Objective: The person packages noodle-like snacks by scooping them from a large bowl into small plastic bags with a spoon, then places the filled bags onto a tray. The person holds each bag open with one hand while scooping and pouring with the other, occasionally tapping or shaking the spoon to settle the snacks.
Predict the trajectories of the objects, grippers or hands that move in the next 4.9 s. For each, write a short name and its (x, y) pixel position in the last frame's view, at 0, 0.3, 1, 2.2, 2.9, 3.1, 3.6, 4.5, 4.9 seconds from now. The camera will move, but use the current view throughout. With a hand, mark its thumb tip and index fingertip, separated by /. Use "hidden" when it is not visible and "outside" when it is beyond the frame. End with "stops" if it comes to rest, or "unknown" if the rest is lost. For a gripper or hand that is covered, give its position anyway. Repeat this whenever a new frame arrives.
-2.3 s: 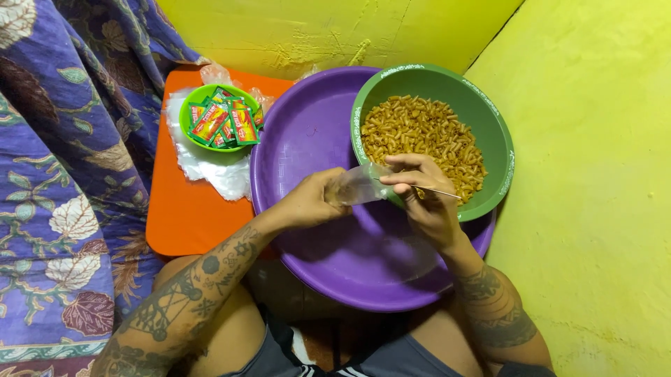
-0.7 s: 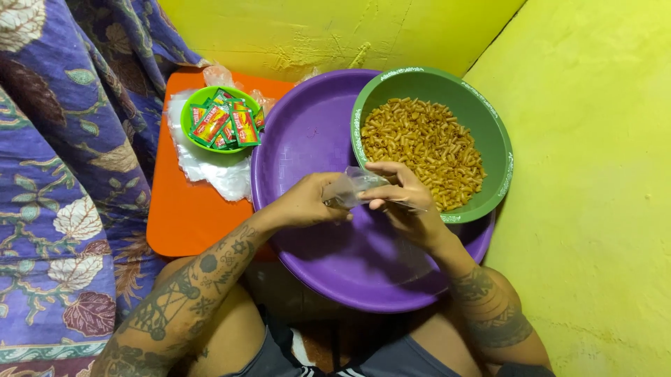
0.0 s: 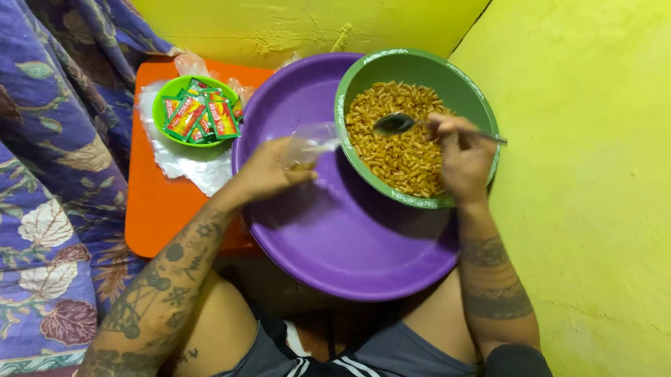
small clear plastic bag: (309, 147) (296, 136) (309, 146) (321, 163) (336, 184) (337, 174) (340, 203) (331, 187) (332, 203)
metal spoon: (435, 129) (443, 126) (450, 128) (452, 126) (369, 177) (380, 180) (386, 178) (367, 191) (357, 199)
left hand: (309, 179)/(309, 154) (298, 168)/(292, 148) (314, 180)/(314, 160) (322, 202)/(320, 183) (332, 216)/(338, 195) (333, 213)/(335, 190) (333, 246)/(339, 211) (326, 215)/(321, 198) (322, 223)/(318, 206)
right hand: (437, 123)/(429, 123) (453, 121)/(442, 122) (459, 119)/(442, 127) (460, 117)/(443, 124) (353, 178)/(350, 178) (366, 175)/(356, 168) (365, 181)/(362, 185) (345, 193)/(338, 185) (345, 199)/(339, 196)

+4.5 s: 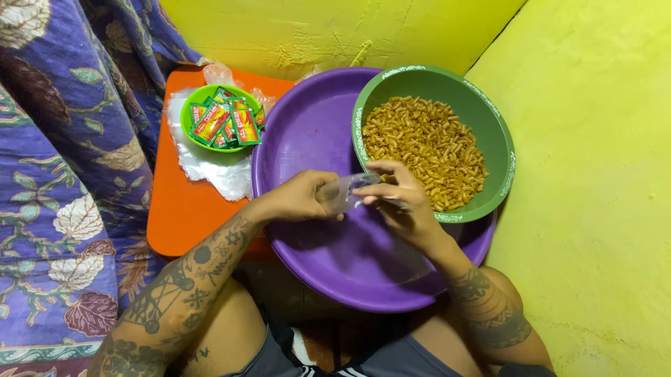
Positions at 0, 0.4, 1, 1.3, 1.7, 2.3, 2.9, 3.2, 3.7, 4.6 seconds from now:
small clear plastic bag: (346, 194) (346, 209) (344, 212) (339, 209) (354, 214) (347, 202) (351, 205) (345, 199) (290, 145) (305, 153)
metal spoon: (383, 199) (372, 206) (381, 202) (375, 206) (382, 201) (390, 198) (384, 198) (378, 208) (480, 132) (416, 159)
left hand: (339, 221)/(336, 204) (335, 229)/(332, 212) (337, 226)/(342, 212) (337, 223)/(342, 209) (335, 238)/(347, 214) (336, 220)/(343, 206) (347, 235)/(351, 213) (341, 224)/(347, 202) (290, 162)/(293, 137) (299, 162)/(300, 145)
right hand: (360, 200)/(353, 192) (360, 206)/(354, 203) (364, 202)/(359, 203) (361, 206)/(355, 203) (367, 198)/(362, 199) (372, 197)/(365, 194) (369, 196)/(363, 194) (358, 207)/(348, 201) (486, 124)/(475, 124) (417, 159)/(410, 158)

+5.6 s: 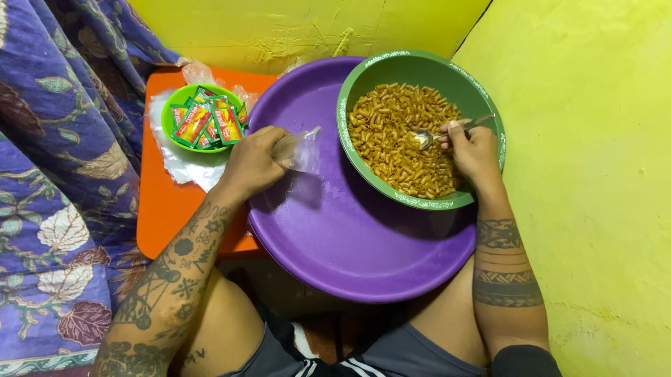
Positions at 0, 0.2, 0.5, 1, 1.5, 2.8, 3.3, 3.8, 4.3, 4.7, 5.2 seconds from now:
small clear plastic bag: (297, 152) (295, 148) (296, 142) (329, 174) (334, 193) (335, 197) (328, 214) (352, 180) (348, 180) (336, 178) (336, 189)
metal spoon: (451, 130) (454, 129) (448, 133) (445, 132) (364, 187) (378, 193) (357, 203) (404, 173) (398, 177) (386, 187) (380, 188)
left hand: (289, 161)/(289, 145) (291, 156)/(288, 144) (299, 160)/(291, 151) (335, 213)/(329, 196) (321, 221)/(331, 197) (332, 217)/(336, 194) (316, 237)/(332, 211) (357, 217)/(339, 149) (340, 197)/(340, 158) (333, 197)/(331, 170) (335, 202)/(339, 175)
right hand: (453, 125)/(441, 130) (462, 120)/(447, 128) (453, 122)/(441, 132) (454, 120)/(441, 129) (347, 188)/(346, 190) (353, 197)/(346, 190) (340, 204)/(338, 205) (383, 162)/(377, 166) (374, 170)/(370, 171) (365, 182)/(355, 174) (354, 183)/(343, 178)

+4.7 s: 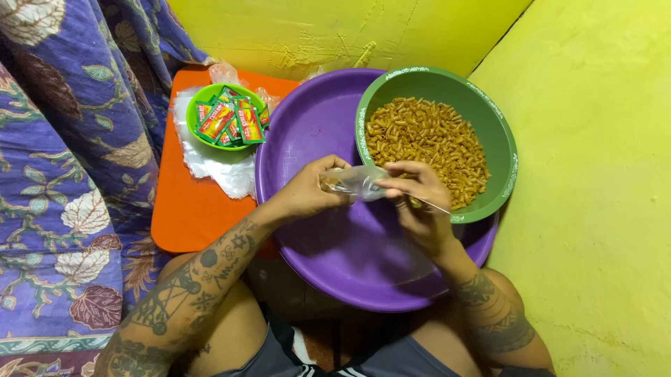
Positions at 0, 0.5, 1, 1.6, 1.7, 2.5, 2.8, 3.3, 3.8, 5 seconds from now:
small clear plastic bag: (353, 182) (353, 193) (357, 194) (357, 195) (358, 194) (355, 192) (351, 194) (358, 196) (360, 193) (347, 172)
metal spoon: (407, 195) (401, 195) (384, 204) (402, 200) (405, 197) (399, 198) (386, 199) (394, 198) (412, 193) (434, 174)
left hand: (350, 201)/(349, 174) (352, 206)/(357, 180) (354, 210)/(357, 184) (351, 211)/(357, 186) (352, 209)/(358, 183) (350, 204)/(353, 181) (346, 203)/(354, 180) (350, 209)/(355, 185) (350, 208)/(354, 186) (346, 197)/(349, 164)
right hand: (387, 189)/(376, 180) (376, 189)/(364, 183) (362, 198)/(355, 195) (379, 193)/(367, 184) (382, 190)/(371, 182) (379, 190)/(368, 182) (371, 191)/(362, 193) (376, 191)/(370, 190) (391, 188)/(379, 181) (440, 185)/(422, 168)

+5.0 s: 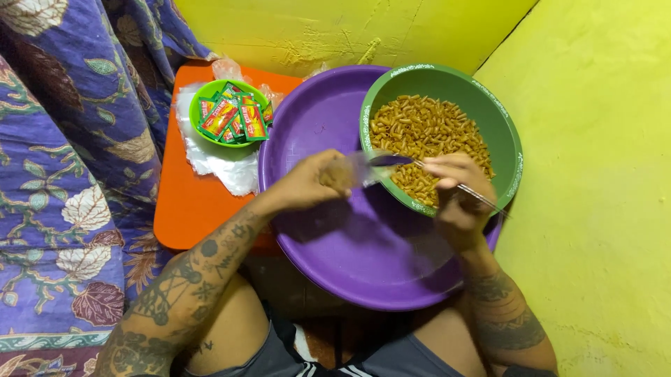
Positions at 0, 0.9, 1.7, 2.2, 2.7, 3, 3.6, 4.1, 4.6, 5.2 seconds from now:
small clear plastic bag: (348, 172) (309, 118) (315, 127) (317, 129) (317, 131) (317, 132) stops
metal spoon: (435, 174) (447, 156) (442, 147) (439, 160) (446, 149) (432, 155) (462, 141) (438, 150) (437, 148) (444, 147)
left hand: (348, 196)/(350, 164) (313, 142)/(303, 124) (316, 150)/(307, 130) (314, 152)/(306, 132) (313, 153)/(305, 132) (313, 154)/(306, 133) stops
right hand: (441, 185)/(423, 168) (434, 149)/(427, 152) (445, 143)/(438, 146) (434, 154)/(429, 154) (449, 142)/(431, 147) (430, 152)/(420, 159) (466, 137)/(457, 138) (439, 143)/(423, 148) (438, 140)/(424, 148) (443, 136)/(429, 146)

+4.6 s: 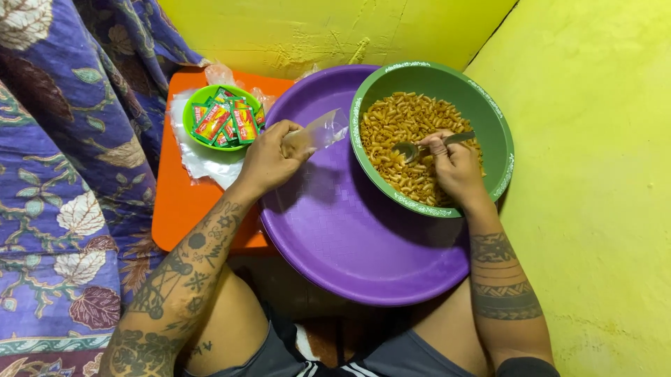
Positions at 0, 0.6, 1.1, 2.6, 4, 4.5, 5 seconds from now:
small clear plastic bag: (316, 134) (316, 135) (317, 138) (349, 177) (356, 188) (353, 185) (349, 191)
metal spoon: (432, 145) (438, 143) (444, 141) (387, 185) (403, 182) (395, 188) (381, 193)
left hand: (310, 156)/(303, 134) (311, 157)/(304, 136) (310, 154)/(306, 137) (355, 203)/(357, 183) stops
right hand: (432, 137)/(419, 144) (437, 132)/(424, 143) (452, 132)/(437, 138) (369, 182)/(363, 175) (380, 180)/(376, 177) (372, 184)/(363, 180) (364, 194)/(361, 194)

